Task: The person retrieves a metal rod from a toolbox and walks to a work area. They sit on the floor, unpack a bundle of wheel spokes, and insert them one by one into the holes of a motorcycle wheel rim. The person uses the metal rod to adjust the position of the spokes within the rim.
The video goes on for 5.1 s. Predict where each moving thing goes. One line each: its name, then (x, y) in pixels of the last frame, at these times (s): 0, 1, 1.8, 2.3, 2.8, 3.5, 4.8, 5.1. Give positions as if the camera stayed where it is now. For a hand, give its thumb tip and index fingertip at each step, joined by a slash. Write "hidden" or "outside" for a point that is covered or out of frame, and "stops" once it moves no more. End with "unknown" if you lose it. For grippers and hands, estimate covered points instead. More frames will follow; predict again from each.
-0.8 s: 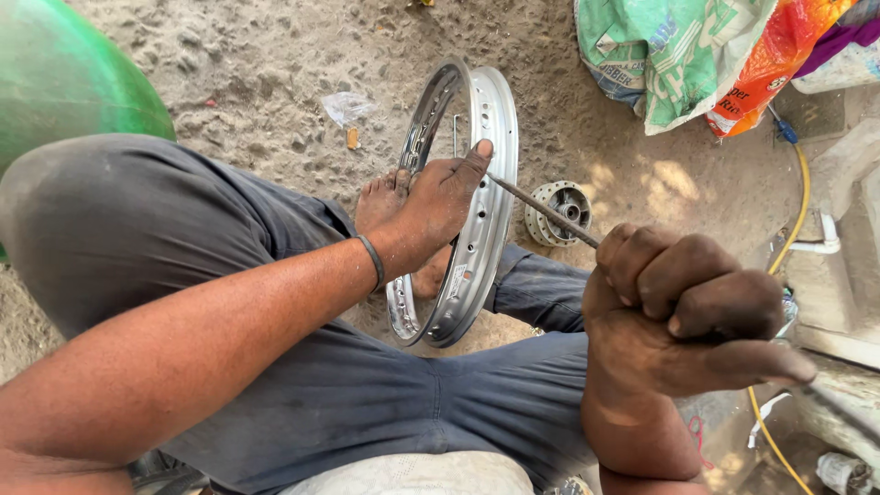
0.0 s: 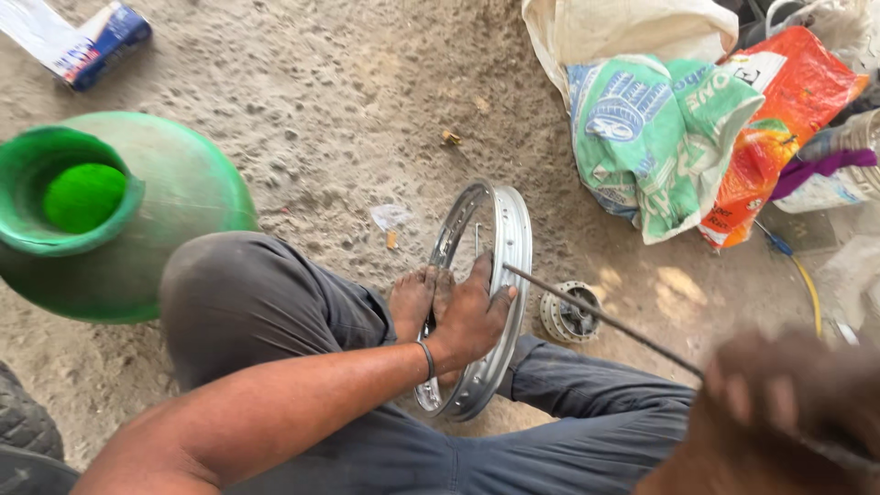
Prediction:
silver motorcycle wheel rim: (478, 296) (483, 299) (505, 314) (511, 315) (510, 303) (506, 304) (503, 297) (505, 297)
long dark metal rod: (660, 351) (658, 314) (780, 264) (699, 264) (681, 397) (589, 297) (648, 260) (626, 391)
left hand: (513, 288)/(494, 249) (510, 292)/(507, 264) (544, 309)/(538, 273) (544, 317)/(535, 278) (541, 313)/(533, 269) (550, 319)/(535, 279) (543, 310)/(529, 259) (554, 316)/(538, 264)
right hand: (851, 441)/(785, 414) outside/(835, 354) outside outside/(819, 282) outside (877, 344)/(810, 355) (857, 235)/(832, 275) outside

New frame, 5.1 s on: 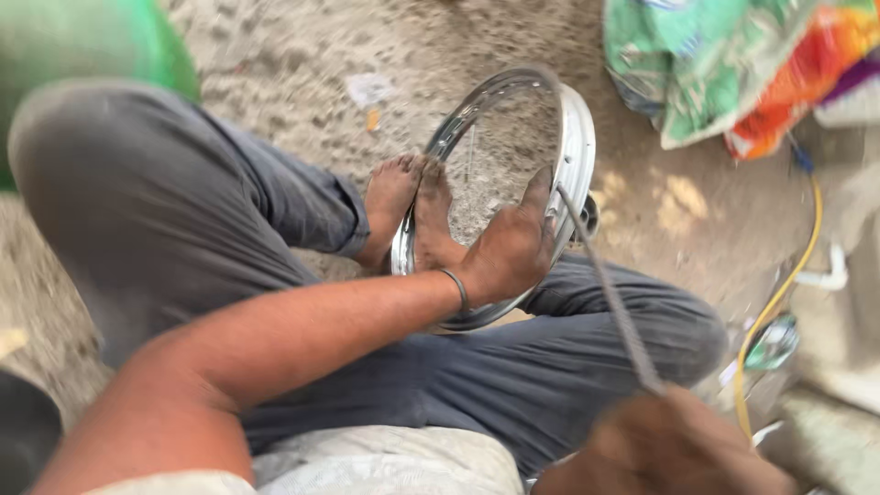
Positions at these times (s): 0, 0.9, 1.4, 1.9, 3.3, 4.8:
silver motorcycle wheel rim: (498, 197) (498, 191) (496, 169) (495, 165) (473, 183) (482, 192)
long dark metal rod: (619, 309) hidden hidden hidden hidden (561, 315)
thin silver wheel spoke: (469, 155) (469, 155) hidden hidden (653, 114) (387, 123)
left hand: (551, 223)/(542, 159) (525, 201)/(525, 153) (491, 193)/(489, 150) (494, 196)/(498, 164) (503, 184)/(509, 150) (522, 194)/(521, 193)
right hand: (766, 439)/(706, 443) outside/(828, 332) (486, 156)/(487, 159) (473, 138)/(470, 137) (584, 137)/(587, 143) (622, 397)/(594, 424)

